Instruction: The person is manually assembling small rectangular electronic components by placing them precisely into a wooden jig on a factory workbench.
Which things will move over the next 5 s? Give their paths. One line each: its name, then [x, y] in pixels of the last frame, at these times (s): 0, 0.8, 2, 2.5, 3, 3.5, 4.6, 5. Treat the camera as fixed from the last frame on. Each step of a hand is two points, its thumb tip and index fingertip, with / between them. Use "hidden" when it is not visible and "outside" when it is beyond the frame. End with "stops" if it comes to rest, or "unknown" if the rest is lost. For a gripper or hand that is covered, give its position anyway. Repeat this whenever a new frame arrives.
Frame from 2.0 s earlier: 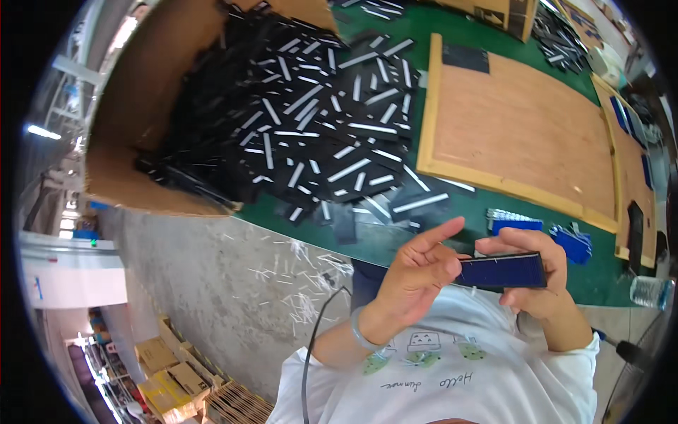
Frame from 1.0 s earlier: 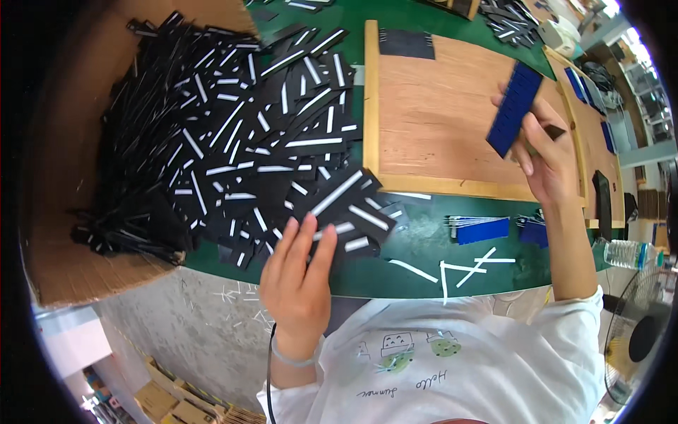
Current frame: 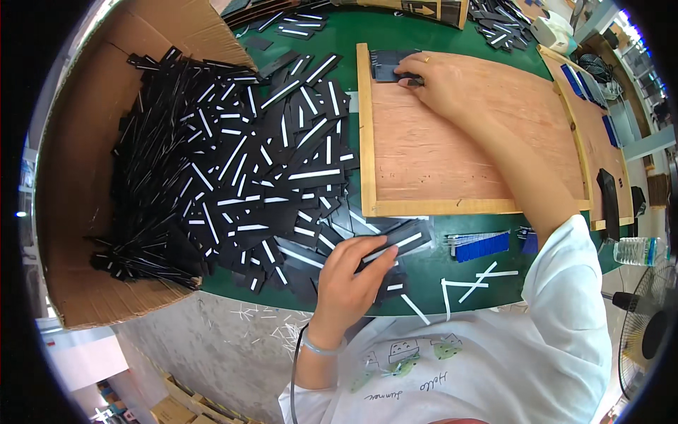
black rectangular backing card: [394, 246] [378, 266] [406, 275] [408, 277] [396, 273] [410, 255] stops
small dark blade tool: [415, 82] hidden [486, 328] [490, 321] [468, 335] [422, 345] [430, 330] [428, 328]
white adhesive liner strip: [394, 246] [378, 267] [452, 293] [454, 292] hidden hidden hidden hidden
left hand: [389, 265]/[392, 249] [375, 284]/[364, 268] [414, 292]/[389, 263] [413, 294]/[391, 268] [403, 283]/[380, 271] [413, 279]/[407, 279] [416, 273]/[409, 276] [417, 274]/[409, 277]
right hand: [405, 83]/[400, 69] [378, 154]/[368, 125] [470, 345]/[465, 333] [466, 329]/[466, 327] [442, 341]/[441, 340] [401, 351]/[400, 346] [402, 340]/[401, 334] [401, 338]/[404, 333]

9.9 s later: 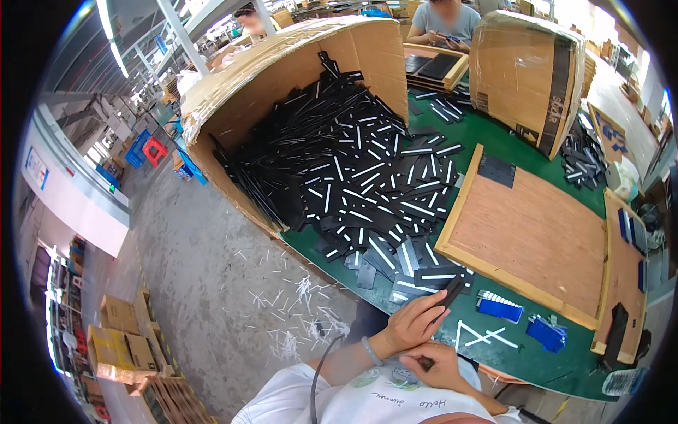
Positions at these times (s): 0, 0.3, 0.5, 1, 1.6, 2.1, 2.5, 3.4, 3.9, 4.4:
black rectangular backing card: [450, 294] [445, 274] [463, 265] [456, 270] [453, 270] [476, 304] [477, 307] [484, 311] stops
blue solar cell strip: hidden hidden [503, 299] [497, 302] [502, 303] [480, 308] [481, 307] [486, 310] stops
small dark blade tool: [426, 364] [473, 380] [517, 360] [511, 329] [513, 335] [514, 341] [511, 340] [512, 340] [507, 342] [528, 330]
left hand: [445, 313]/[441, 305] [430, 293]/[413, 271] [432, 275]/[417, 248] [422, 279]/[411, 251] [427, 282]/[412, 247] [463, 324]/[460, 267] [464, 324]/[462, 269] unknown
right hand: [403, 363]/[407, 357] [445, 377]/[446, 370] [501, 345]/[508, 338] [505, 320]/[509, 312] [508, 331]/[507, 315] [488, 329]/[499, 307] [489, 328]/[498, 306] [484, 332]/[501, 297] [481, 338]/[491, 306] [502, 315]/[512, 303]

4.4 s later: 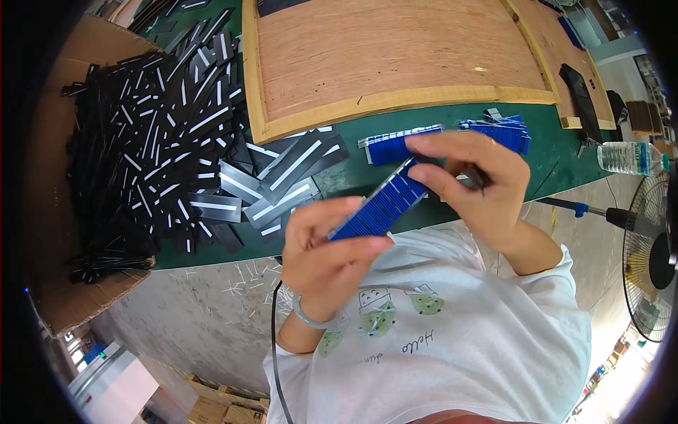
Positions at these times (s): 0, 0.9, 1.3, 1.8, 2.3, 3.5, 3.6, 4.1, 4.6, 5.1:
black rectangular backing card: [381, 206] [401, 203] [314, 45] outside outside outside outside outside outside hidden
blue solar cell strip: [381, 206] [389, 206] [318, 45] hidden hidden hidden hidden hidden hidden hidden
black rectangular backing card: [295, 165] [295, 165] [295, 165] [288, 167] [276, 170] [367, 226] [343, 211] [304, 187] [306, 189] [368, 201]
blue solar cell strip: hidden hidden hidden [403, 147] [403, 147] [403, 147] [403, 147] [400, 149] [402, 149] [363, 212]
small dark blade tool: [477, 177] [422, 94] [381, 48] [297, 4] [296, 2] [438, 154] [457, 184] [453, 167] [455, 166] [463, 212]
white adhesive liner strip: [295, 165] [295, 165] [293, 165] [291, 165] [277, 170] [375, 202] [407, 196] [394, 199] [394, 199] hidden
left hand: [384, 240]/[376, 238] [355, 225]/[351, 221] [333, 230]/[297, 145] [288, 187]/[273, 171] [276, 191]/[256, 169] [375, 241]/[345, 198] [340, 231]/[313, 200] [300, 213]/[279, 189] [306, 213]/[272, 179] [371, 226]/[308, 162]
right hand: [417, 175]/[419, 151] [454, 195]/[393, 173] [314, 96]/[291, 45] [291, 11]/[286, 1] [291, 6]/outside [398, 239]/[401, 217] [431, 217]/[437, 189] [427, 160]/[423, 149] [425, 160]/[424, 144] [407, 225]/[396, 187]

